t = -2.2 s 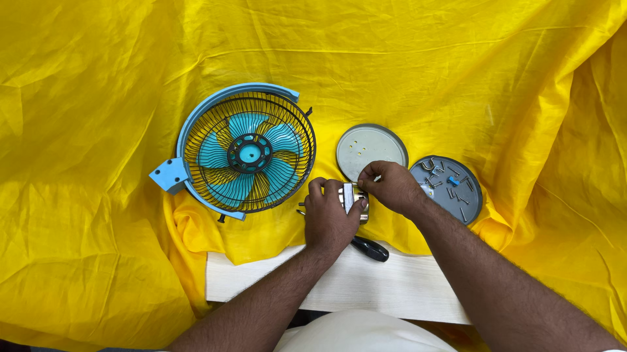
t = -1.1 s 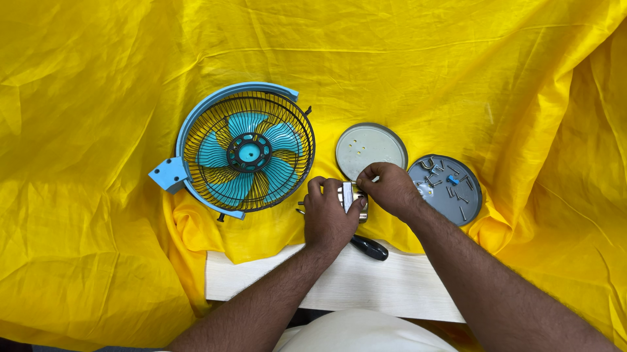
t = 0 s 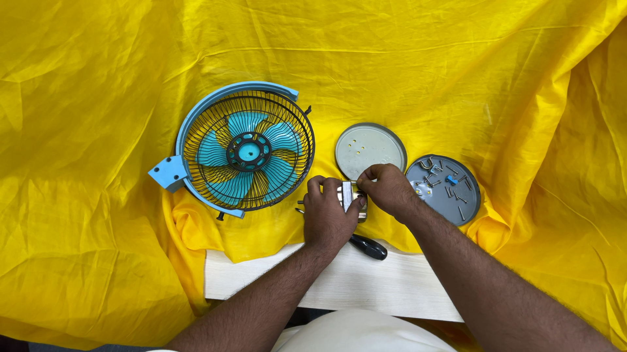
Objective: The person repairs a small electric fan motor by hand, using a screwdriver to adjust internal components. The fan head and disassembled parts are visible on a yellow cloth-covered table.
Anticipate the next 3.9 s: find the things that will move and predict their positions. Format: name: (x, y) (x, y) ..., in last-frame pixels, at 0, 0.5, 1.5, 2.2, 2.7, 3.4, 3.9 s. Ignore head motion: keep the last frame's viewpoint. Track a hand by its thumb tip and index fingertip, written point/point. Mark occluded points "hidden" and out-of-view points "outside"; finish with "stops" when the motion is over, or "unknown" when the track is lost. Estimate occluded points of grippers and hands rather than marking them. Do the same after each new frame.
left hand: (362, 203)/(335, 186) (361, 204)/(335, 186) (362, 202)/(335, 185) (360, 200)/(339, 184) (358, 194)/(335, 180) (355, 194)/(338, 183) (352, 193)/(336, 183)

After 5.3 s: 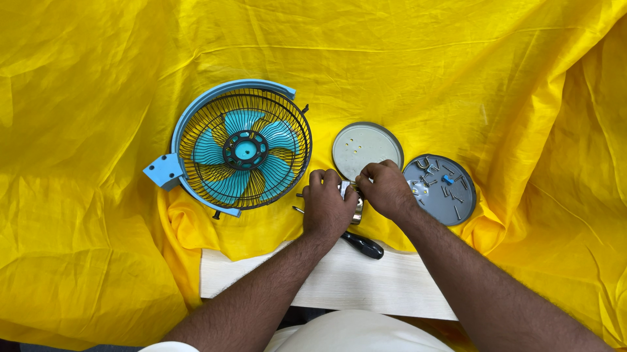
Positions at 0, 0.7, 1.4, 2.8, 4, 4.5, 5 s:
right hand: (359, 177)/(365, 178) (356, 181)/(363, 179) (362, 179)/(363, 183) (359, 179)/(356, 183) (360, 186)/(366, 187) (356, 185)/(363, 196) (357, 189)/(364, 194)

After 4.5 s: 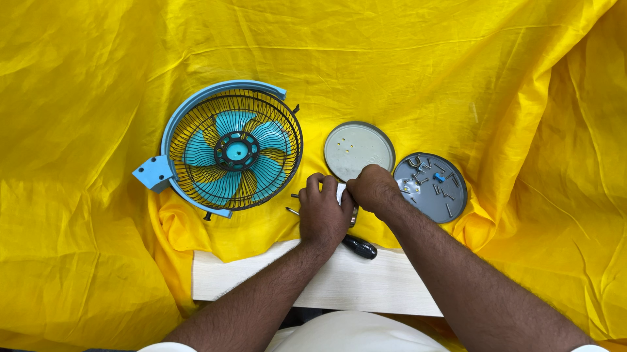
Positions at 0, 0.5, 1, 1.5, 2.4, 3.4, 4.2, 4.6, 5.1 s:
right hand: (351, 186)/(358, 197) (352, 190)/(358, 195) (357, 183)/(354, 185) (355, 183)/(353, 188) (357, 187)/(356, 186) (354, 187)/(358, 190) (356, 185)/(360, 192) (356, 183)/(359, 185) (355, 181)/(361, 184)

